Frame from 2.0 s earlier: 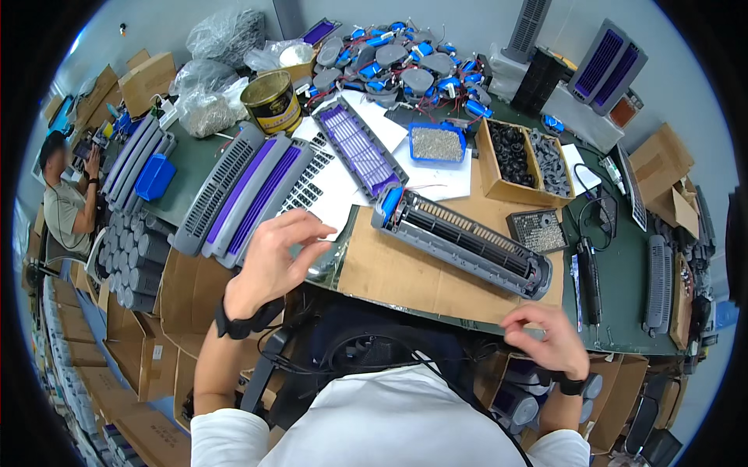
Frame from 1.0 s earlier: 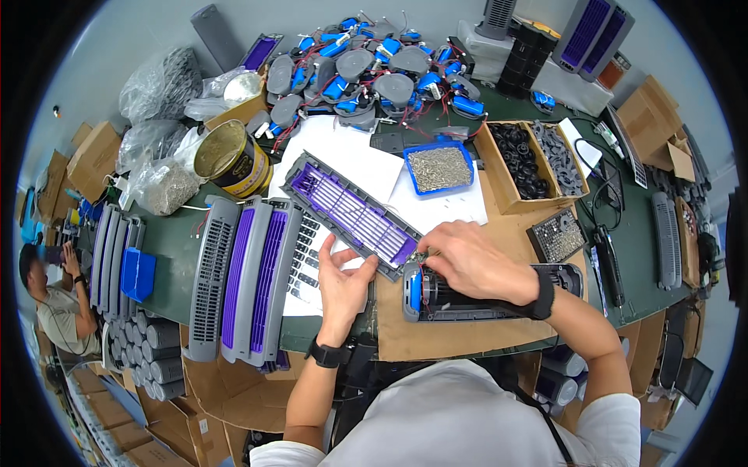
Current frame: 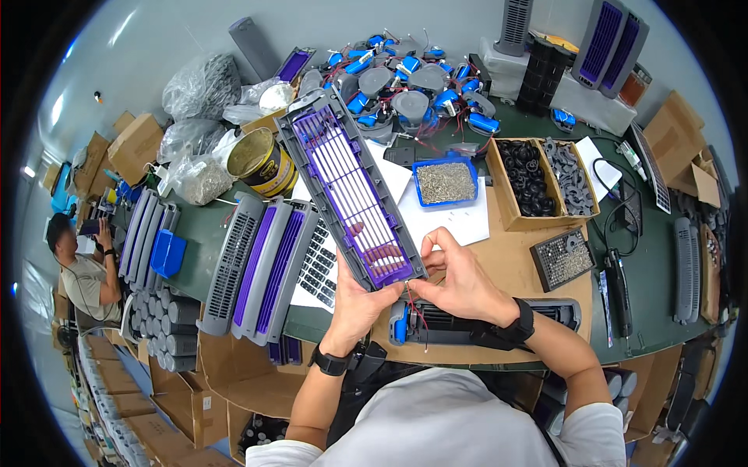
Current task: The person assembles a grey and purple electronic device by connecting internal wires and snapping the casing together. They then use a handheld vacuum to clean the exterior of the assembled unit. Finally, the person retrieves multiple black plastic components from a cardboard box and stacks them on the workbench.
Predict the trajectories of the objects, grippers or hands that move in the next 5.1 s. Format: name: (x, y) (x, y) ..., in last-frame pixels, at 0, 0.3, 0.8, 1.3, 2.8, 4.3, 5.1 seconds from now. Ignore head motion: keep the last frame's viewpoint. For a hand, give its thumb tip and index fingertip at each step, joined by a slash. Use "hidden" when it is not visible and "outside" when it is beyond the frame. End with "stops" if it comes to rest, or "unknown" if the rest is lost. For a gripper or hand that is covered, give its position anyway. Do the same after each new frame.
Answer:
grey fan front cover with purple grille: (348, 189) (350, 186) (348, 181) (330, 215) (326, 194) (351, 184) (365, 215)
grey fan rear housing with black rotor: (486, 323) (486, 323) (486, 323) (486, 323) (486, 323) (486, 323) (490, 304)
left hand: (403, 282)/(367, 229) (405, 285)/(369, 234) (409, 285)/(371, 236) (376, 285)/(362, 248) (378, 316)/(394, 231) (357, 231)/(375, 196) (423, 292)/(376, 231)
right hand: (414, 282)/(427, 254) (416, 284)/(427, 255) (415, 288)/(428, 259) (453, 290)/(445, 283) (413, 291)/(433, 269) (449, 296)/(435, 280) (437, 263)/(430, 259)

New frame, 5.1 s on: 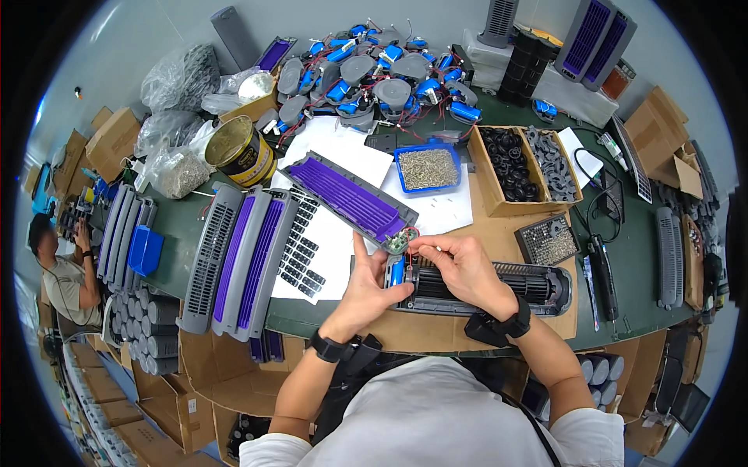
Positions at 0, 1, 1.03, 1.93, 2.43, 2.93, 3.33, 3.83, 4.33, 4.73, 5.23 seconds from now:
grey fan front cover with purple grille: (347, 201) (344, 198) (345, 197) (339, 202) (309, 173) (307, 178) (304, 183) (304, 182) (302, 185) (294, 183) (303, 180)
left hand: (409, 280)/(358, 219) (400, 275)/(357, 224) (398, 275)/(356, 222) (340, 202)/(376, 203) (333, 242)/(381, 197) (320, 247)/(379, 190) (319, 249)/(376, 191) (320, 246)/(373, 191) (319, 248)/(370, 192) (336, 265)/(377, 195) (333, 251)/(379, 191)
right hand: (422, 249)/(415, 245) (413, 239)/(407, 244) (413, 238)/(407, 243) (418, 258)/(411, 249) (429, 251)/(418, 236) (414, 267)/(408, 259) (410, 269)/(405, 258) (406, 267)/(393, 258) (407, 271)/(416, 257) (403, 269)/(414, 263) (406, 269)/(417, 263)

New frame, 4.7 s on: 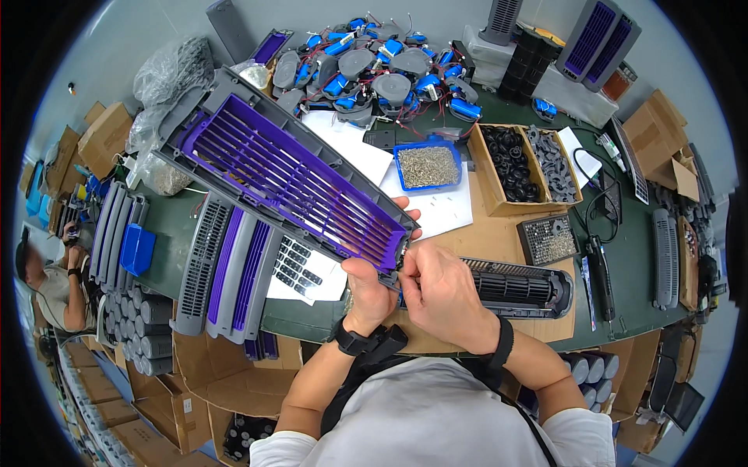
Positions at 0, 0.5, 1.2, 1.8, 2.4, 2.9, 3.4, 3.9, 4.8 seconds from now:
grey fan front cover with purple grille: (292, 181) (302, 178) (313, 170) (383, 162) (387, 143) (391, 147) (391, 148) (436, 136) (596, 106)
grey fan rear housing with black rotor: (486, 287) (486, 287) (486, 287) (486, 287) (486, 287) (486, 287) (486, 287) (486, 287) (443, 287)
left hand: (337, 268)/(378, 193) (333, 253)/(380, 190) (329, 233)/(387, 189) (381, 229)/(403, 203) (398, 282)/(397, 259) (403, 281)/(400, 261) (406, 277)/(397, 259) (412, 280)/(398, 251) (393, 303)/(368, 204)
right hand: (404, 271)/(416, 265) (407, 270)/(419, 264) (397, 271)/(407, 258) (409, 288)/(403, 222) (412, 275)/(417, 212) (415, 272)/(417, 213) (414, 273)/(420, 223) (396, 284)/(445, 181) (420, 320)/(477, 85)

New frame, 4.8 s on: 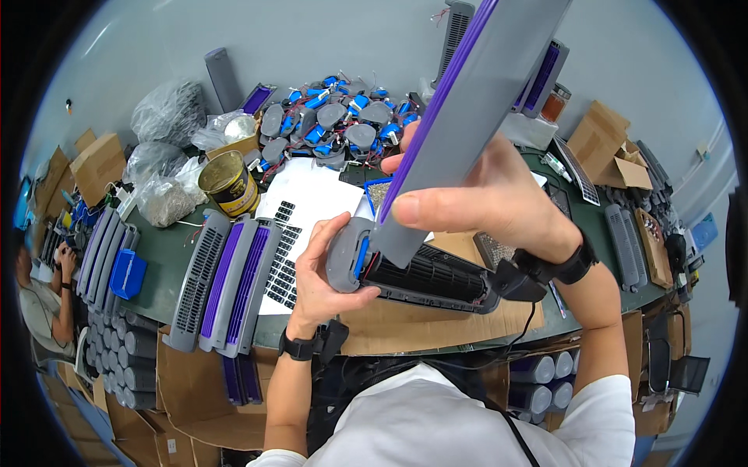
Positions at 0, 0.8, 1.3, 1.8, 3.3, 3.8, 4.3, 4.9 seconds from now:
grey fan front cover with purple grille: (467, 105) (654, 147) (617, 148) (643, 145) (387, 145) (355, 160) (401, 193) (457, 234)
grey fan rear housing with black rotor: (415, 274) (473, 242) (486, 289) (487, 262) (418, 281) (422, 291) (429, 313) (439, 296)
left hand: (376, 290)/(351, 214) (337, 272)/(327, 248) (318, 273)/(311, 258) (316, 269)/(309, 257) (389, 309)/(335, 229) (386, 269)/(328, 209) (354, 304)/(374, 266) (388, 305)/(372, 255)
right hand: (399, 206)/(417, 113) (630, 181)/(611, 121) (605, 223)/(570, 116) (634, 193)/(607, 115) (363, 174)/(381, 142) (348, 167)/(378, 140) (373, 241)/(343, 247) (458, 268)/(412, 235)

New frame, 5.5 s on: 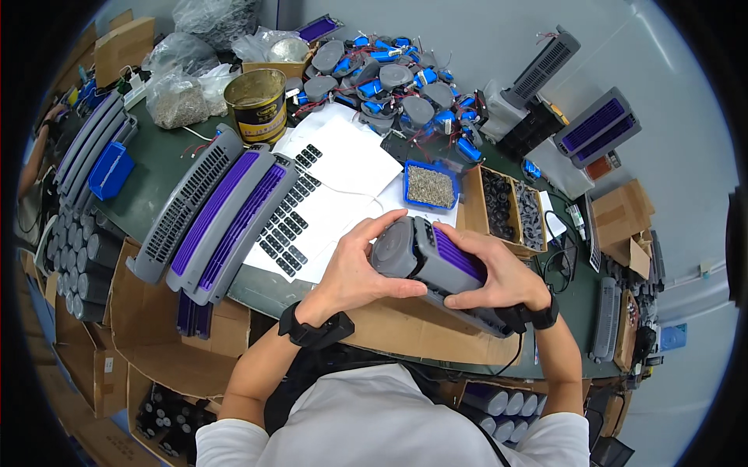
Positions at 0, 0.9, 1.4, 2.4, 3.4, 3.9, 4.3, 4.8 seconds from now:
grey fan front cover with purple grille: (453, 259) (384, 313) (241, 225) (262, 211) (268, 201) stops
grey fan rear housing with black rotor: (442, 292) (391, 278) (253, 187) hidden hidden hidden hidden hidden
white charging cable: (349, 193) (349, 193) (336, 192) (334, 184) (332, 163) (336, 164) stops
left hand: (420, 292)/(405, 213) (319, 317)/(317, 261) (240, 234)/(223, 171) (272, 220)/(245, 188) (297, 209)/(269, 183) (300, 212)/(275, 186) (300, 212)/(274, 187) unknown
right hand: (452, 305)/(441, 223) (438, 340)/(428, 279) (363, 220)/(367, 198) (361, 197)/(364, 195) (368, 189)/(358, 197) stops

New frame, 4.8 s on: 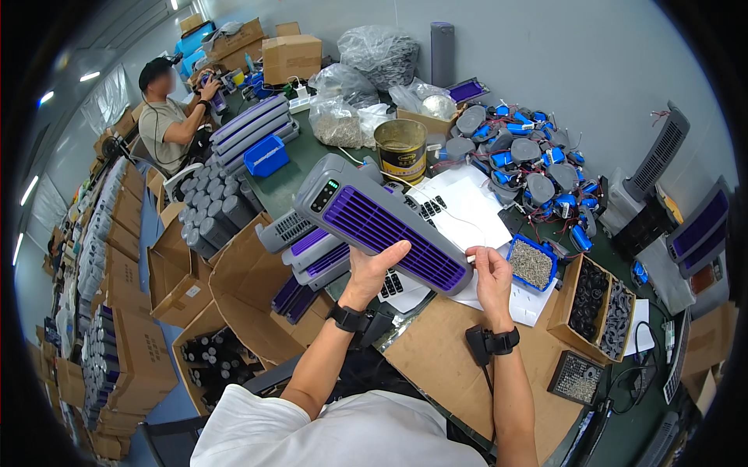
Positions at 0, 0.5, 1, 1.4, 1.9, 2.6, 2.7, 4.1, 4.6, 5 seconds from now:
grey fan front cover with purple grille: (385, 228) (385, 228) (401, 272) (430, 329) (416, 323) (452, 299) (454, 294) stops
grey fan rear housing with black rotor: hidden hidden (410, 230) (438, 295) (440, 293) (468, 270) (469, 267) (474, 271) stops
white charging cable: (456, 217) (448, 222) (464, 246) (464, 246) (464, 246) (464, 246) (464, 246) hidden hidden hidden
right hand: (479, 247)/(468, 254) (484, 244)/(472, 252) (441, 346)/(455, 273) (466, 374)/(489, 312) (458, 384)/(488, 318) (532, 341)/(523, 315) (533, 339)/(524, 313) unknown

